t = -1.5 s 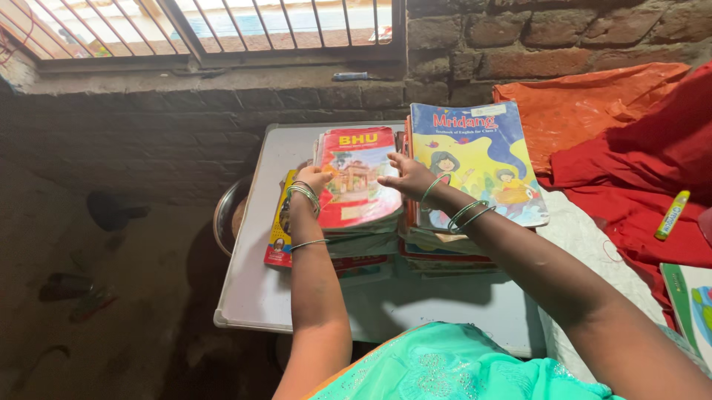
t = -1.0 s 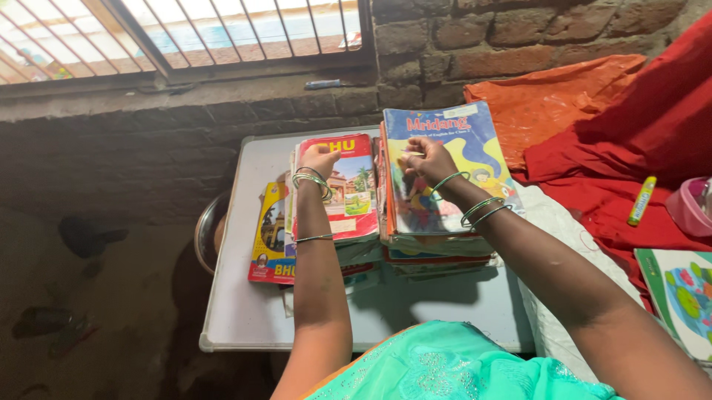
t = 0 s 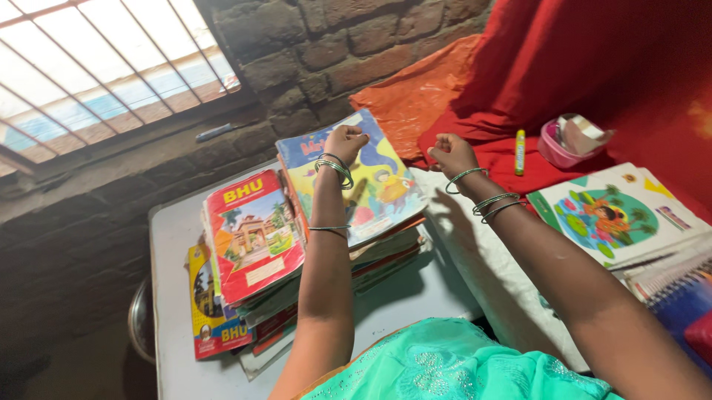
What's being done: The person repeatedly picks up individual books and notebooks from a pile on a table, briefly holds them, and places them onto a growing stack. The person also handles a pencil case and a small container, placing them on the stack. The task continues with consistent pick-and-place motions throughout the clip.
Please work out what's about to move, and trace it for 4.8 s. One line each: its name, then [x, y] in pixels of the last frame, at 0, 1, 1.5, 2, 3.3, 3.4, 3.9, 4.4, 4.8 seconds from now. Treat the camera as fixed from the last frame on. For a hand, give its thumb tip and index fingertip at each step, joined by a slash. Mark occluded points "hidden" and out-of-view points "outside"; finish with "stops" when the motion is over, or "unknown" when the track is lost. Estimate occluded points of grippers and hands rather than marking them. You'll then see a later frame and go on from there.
white and green notebook with fairy cover: [614, 216] [614, 216] [610, 224] [627, 219] [518, 155] [503, 153] [427, 148] [347, 159] [288, 179]
left hand: [368, 137]/[359, 133] [523, 165]/[516, 163] [553, 214]/[538, 207] [597, 203]/[594, 192] [482, 142]/[478, 136] [470, 138]/[465, 135] [389, 141]/[381, 133] [301, 164]/[298, 158] [240, 193]/[238, 185]
right hand: [430, 148]/[435, 138] [581, 180]/[592, 173] [643, 214]/[652, 212] [653, 221]/[671, 220] [565, 171]/[579, 156] [551, 165]/[564, 150] [471, 158]/[475, 141] [379, 165]/[380, 148] [312, 184]/[314, 162]

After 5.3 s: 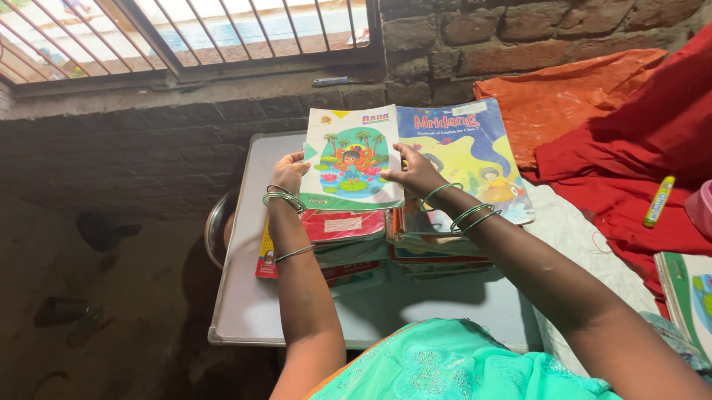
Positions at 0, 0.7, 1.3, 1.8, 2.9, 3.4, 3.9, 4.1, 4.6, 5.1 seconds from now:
white and green notebook with fairy cover: [352, 159] [343, 187] stops
white and green notebook with fairy cover: [694, 302] [694, 302] [694, 302] [694, 302] [694, 302] [694, 302] [694, 302] outside outside outside
left hand: [309, 163]/[309, 155] [316, 176]/[305, 184] [372, 147]/[358, 145] [436, 127]/[419, 121] [649, 179]/[632, 163] outside outside outside outside outside
right hand: [382, 174]/[394, 146] [379, 181]/[380, 171] [443, 159]/[444, 150] [520, 160]/[524, 151] outside outside outside outside outside outside

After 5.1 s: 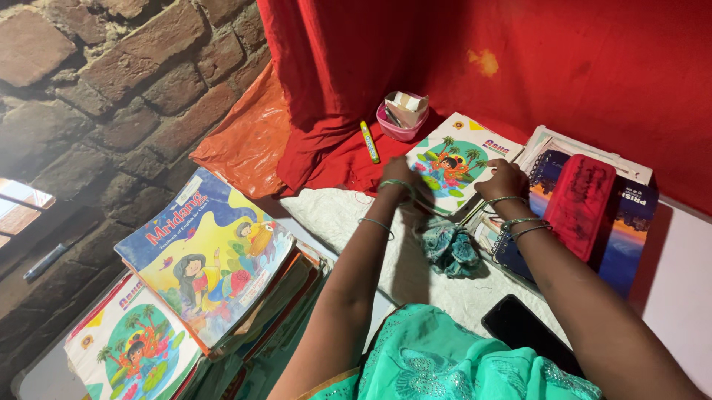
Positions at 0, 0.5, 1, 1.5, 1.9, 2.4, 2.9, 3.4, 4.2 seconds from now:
white and green notebook with fairy cover: [456, 163] [450, 168] [452, 120] [411, 121] [349, 144] [275, 172] [184, 230] [113, 316] [132, 347]
left hand: [415, 173]/[406, 163] [406, 172]/[397, 168] [407, 140]/[398, 126] [367, 151]/[358, 131] [303, 157]/[294, 148] [218, 195]/[207, 186] [114, 275]/[99, 271] [31, 375]/[16, 373] [47, 362]/[36, 367]
right hand: [479, 187]/[491, 166] [470, 186]/[481, 171] [475, 158]/[475, 164] [442, 141]/[444, 130] [380, 155]/[377, 143] [298, 178]/[293, 172] [205, 238]/[201, 221] [128, 331]/[118, 303] [138, 307]/[138, 298]

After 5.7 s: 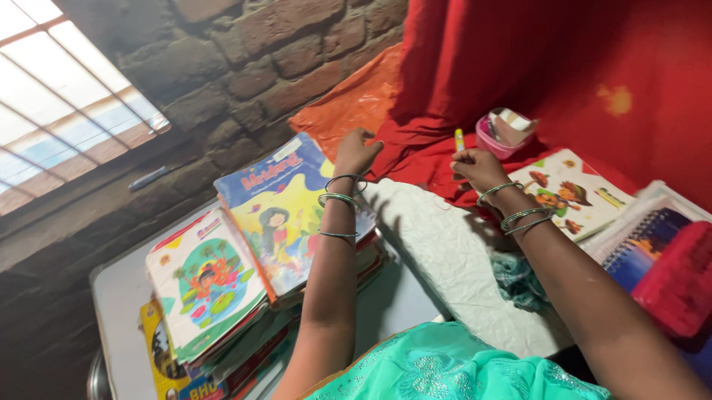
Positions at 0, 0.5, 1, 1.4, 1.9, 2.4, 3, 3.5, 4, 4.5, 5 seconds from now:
white notebook with boy and mushrooms cover: [563, 196] [563, 196] [563, 196] [567, 196] [570, 186] [573, 147] [511, 159] [451, 152] [375, 147] [315, 157] [250, 193]
left hand: [380, 144]/[370, 135] [476, 161]/[468, 151] [509, 191]/[504, 182] [513, 197]/[503, 194] [526, 177]/[526, 162] [512, 164]/[510, 144] [473, 158]/[471, 140] [415, 153]/[411, 141] [340, 158]/[334, 147] [279, 176]/[275, 167] [205, 217]/[198, 208]
right hand: [452, 163]/[452, 160] [546, 188]/[552, 185] [578, 202]/[587, 200] [583, 208]/[588, 207] [589, 209]/[599, 206] [592, 192]/[599, 184] [549, 185]/[552, 171] [493, 166]/[493, 156] [412, 151]/[409, 144] [350, 157]/[347, 150] [273, 193]/[268, 187]

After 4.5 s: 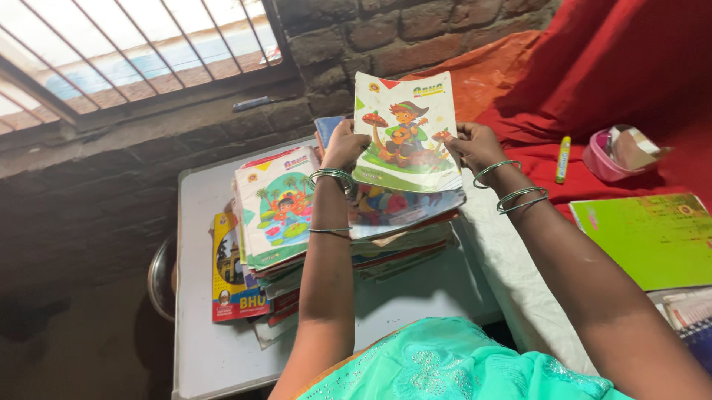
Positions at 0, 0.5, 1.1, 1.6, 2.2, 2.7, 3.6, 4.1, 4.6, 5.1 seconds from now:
white notebook with boy and mushrooms cover: [405, 131] [334, 147] [273, 186] [280, 204] stops
left hand: [371, 138]/[369, 128] [295, 157]/[290, 146] [231, 199]/[229, 191] [242, 186]/[231, 182] [303, 152]/[292, 145] [367, 137]/[357, 128] [451, 139]/[441, 129] [516, 156]/[505, 141] [594, 189]/[586, 174] [611, 219]/[599, 214]
right hand: [447, 140]/[445, 132] [364, 152]/[359, 145] [285, 196]/[289, 166] [301, 185]/[302, 168] [365, 162]/[370, 142] [428, 150]/[433, 136] [517, 157]/[529, 141] [571, 174]/[585, 160] [636, 204]/[654, 194] [696, 234]/outside

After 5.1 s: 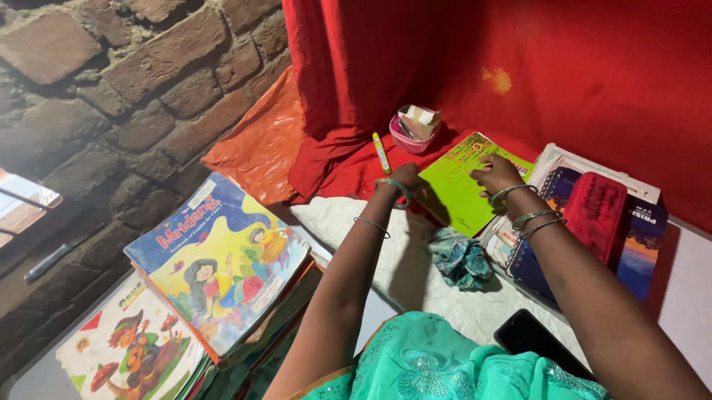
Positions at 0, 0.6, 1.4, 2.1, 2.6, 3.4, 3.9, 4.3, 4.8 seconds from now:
lime green notebook: [469, 182] [474, 182] [486, 156] [455, 154] [410, 167] [308, 186] [228, 222] [144, 282] [75, 363]
left hand: [425, 187]/[418, 186] [432, 195]/[418, 184] [443, 159]/[444, 140] [412, 164]/[409, 151] [372, 174]/[367, 166] [266, 201]/[264, 201] [179, 245]/[178, 243] [85, 317]/[88, 312] outside/[27, 396]
right hand: [471, 173]/[482, 161] [481, 183]/[494, 175] [492, 172]/[510, 168] [488, 164]/[497, 143] [445, 167]/[447, 143] [339, 174]/[335, 155] [259, 201]/[252, 185] [176, 261]/[171, 234] [110, 367]/[101, 321]

